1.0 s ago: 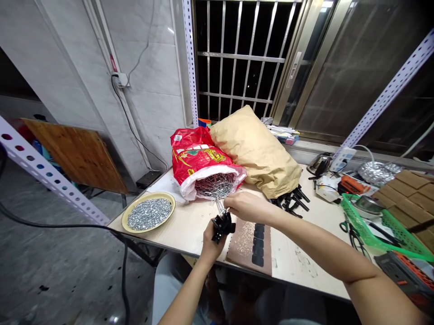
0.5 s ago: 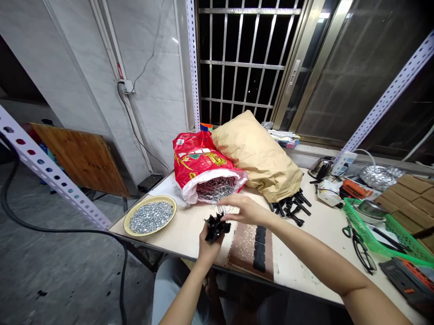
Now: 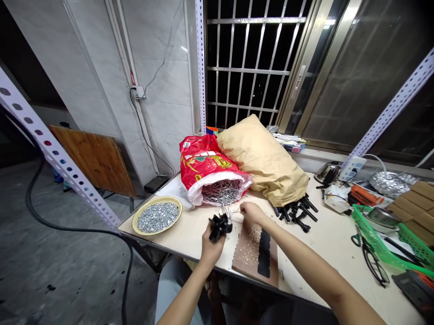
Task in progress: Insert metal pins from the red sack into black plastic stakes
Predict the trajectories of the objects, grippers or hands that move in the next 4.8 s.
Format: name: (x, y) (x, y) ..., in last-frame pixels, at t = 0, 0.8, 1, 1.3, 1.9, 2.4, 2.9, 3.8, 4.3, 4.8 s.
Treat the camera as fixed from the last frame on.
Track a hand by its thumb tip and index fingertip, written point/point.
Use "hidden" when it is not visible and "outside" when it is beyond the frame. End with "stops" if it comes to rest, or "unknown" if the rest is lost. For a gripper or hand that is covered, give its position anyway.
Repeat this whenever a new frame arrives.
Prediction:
bunch of black plastic stakes: (219, 227) (222, 222) (219, 219) (221, 220) (221, 223) (213, 210) (215, 213) (210, 209) (210, 211) (213, 209)
small bunch of metal pins: (229, 212) (224, 208) (221, 206) (221, 207) (220, 209) hidden hidden hidden hidden hidden
left hand: (224, 234)/(220, 223) (223, 229)/(220, 219) (221, 227)/(218, 218) (222, 228)/(219, 220) (224, 230)/(221, 220) (223, 217)/(215, 207) (224, 218)/(216, 208) (220, 214)/(213, 206) (220, 215)/(214, 209) (224, 213)/(218, 208)
right hand: (244, 212)/(242, 214) (227, 204)/(225, 209) (225, 204)/(223, 209) (224, 206)/(223, 211) (220, 210)/(219, 213) (226, 213)/(227, 219) (232, 192)/(235, 181) (227, 199)/(223, 199) (235, 199)/(231, 191) (225, 204)/(223, 196)

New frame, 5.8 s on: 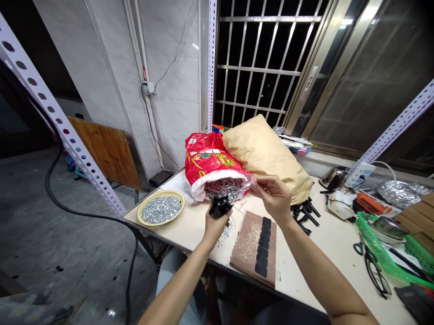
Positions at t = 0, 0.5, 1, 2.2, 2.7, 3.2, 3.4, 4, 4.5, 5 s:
bunch of black plastic stakes: (220, 207) (227, 203) (220, 201) (254, 212) (267, 210) (277, 213) (278, 217) (282, 219) (290, 216) (313, 236)
thin metal pin: (250, 187) (224, 212) hidden hidden hidden hidden hidden hidden hidden hidden
left hand: (231, 210)/(225, 203) (228, 214)/(228, 206) (234, 208)/(226, 200) (268, 219)/(258, 206) (270, 217)/(270, 207) (275, 221)/(278, 215) (277, 222)/(279, 212) (282, 224)/(283, 211) (293, 225)/(289, 217) (334, 238)/(321, 232)
right hand: (254, 189)/(255, 183) (226, 213)/(224, 220) (250, 198)/(246, 194) (275, 212)/(270, 203) (279, 221)/(273, 213) (294, 228)/(288, 222) (299, 235)/(292, 238) (301, 240)/(292, 243) (319, 240)/(324, 226) (334, 252)/(324, 249)

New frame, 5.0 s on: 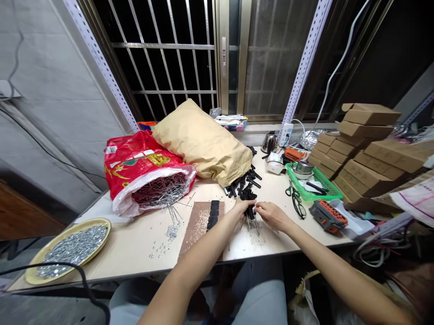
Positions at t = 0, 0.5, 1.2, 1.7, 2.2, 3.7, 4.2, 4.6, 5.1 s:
black plastic stake with pin: hidden hidden (218, 219) (197, 235) (205, 236) (213, 234) stops
left hand: (261, 199)/(254, 197) (242, 198)/(236, 192) (159, 226)/(161, 227) (177, 226)/(179, 221) (192, 228)/(194, 227) (200, 229)/(203, 228) (200, 228)/(203, 229) (205, 233)/(208, 230) (204, 233)/(206, 230)
right hand: (262, 211)/(256, 212) (250, 219)/(248, 221) (218, 220)/(214, 208) (191, 232)/(191, 233) (198, 232)/(199, 234) (207, 233)/(209, 236) (210, 237)/(207, 236) (214, 235)/(216, 238) (212, 235)/(213, 239)

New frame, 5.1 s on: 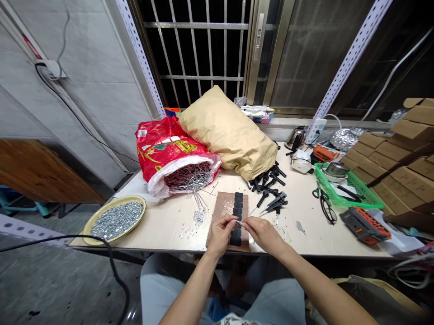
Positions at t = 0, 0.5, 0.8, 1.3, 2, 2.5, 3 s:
black plastic stake with pin: (248, 225) (251, 221) (247, 232) (248, 231) (343, 315) hidden hidden
left hand: (235, 222)/(237, 220) (238, 220)/(237, 213) (218, 215)/(217, 211) (198, 212)/(197, 209) (196, 204)/(195, 202) (183, 211)/(182, 209) (179, 227)/(179, 223)
right hand: (244, 226)/(243, 229) (246, 219)/(245, 221) (243, 224)/(245, 226) (242, 230)/(245, 235) (338, 305)/(345, 312) (287, 218)/(280, 219) (283, 217)/(281, 219)

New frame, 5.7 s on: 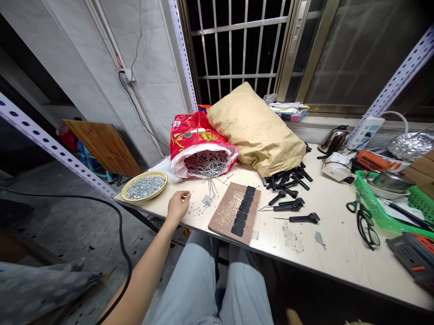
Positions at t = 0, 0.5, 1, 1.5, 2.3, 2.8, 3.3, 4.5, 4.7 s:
black plastic stake with pin: (303, 218) (303, 218) (303, 218) (305, 220) (280, 223) (250, 211) (241, 210) (241, 210) (245, 213)
left hand: (190, 194)/(190, 193) (183, 197)/(184, 196) (191, 191)/(192, 192) (184, 189)/(186, 189) (211, 192)/(214, 195) (217, 190)/(218, 189) (218, 195)/(222, 196) (221, 199)/(224, 198) (225, 200)/(227, 200)

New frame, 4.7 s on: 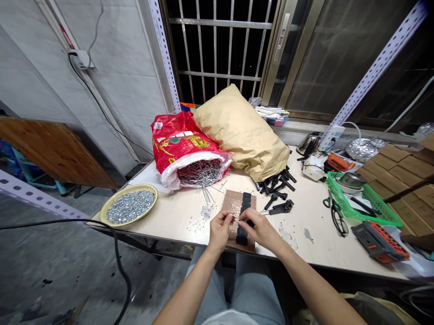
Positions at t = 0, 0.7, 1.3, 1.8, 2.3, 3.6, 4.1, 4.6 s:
black plastic stake with pin: (249, 223) (254, 221) (256, 241) (358, 311) hidden hidden hidden hidden
black plastic stake with pin: hidden hidden hidden hidden (270, 207) (247, 224) (238, 219) (240, 219)
left hand: (232, 215)/(233, 213) (221, 211)/(222, 207) (224, 211)/(226, 209) (236, 213)/(236, 211) (191, 207)/(192, 206) (214, 213)/(215, 214) (221, 212)/(220, 209) (224, 213)/(224, 211)
right hand: (242, 219)/(242, 221) (250, 226)/(253, 229) (254, 241)/(256, 243) (345, 301)/(348, 303) (267, 213)/(267, 215) (243, 220)/(242, 222) (233, 216)/(233, 219) (234, 217)/(235, 220)

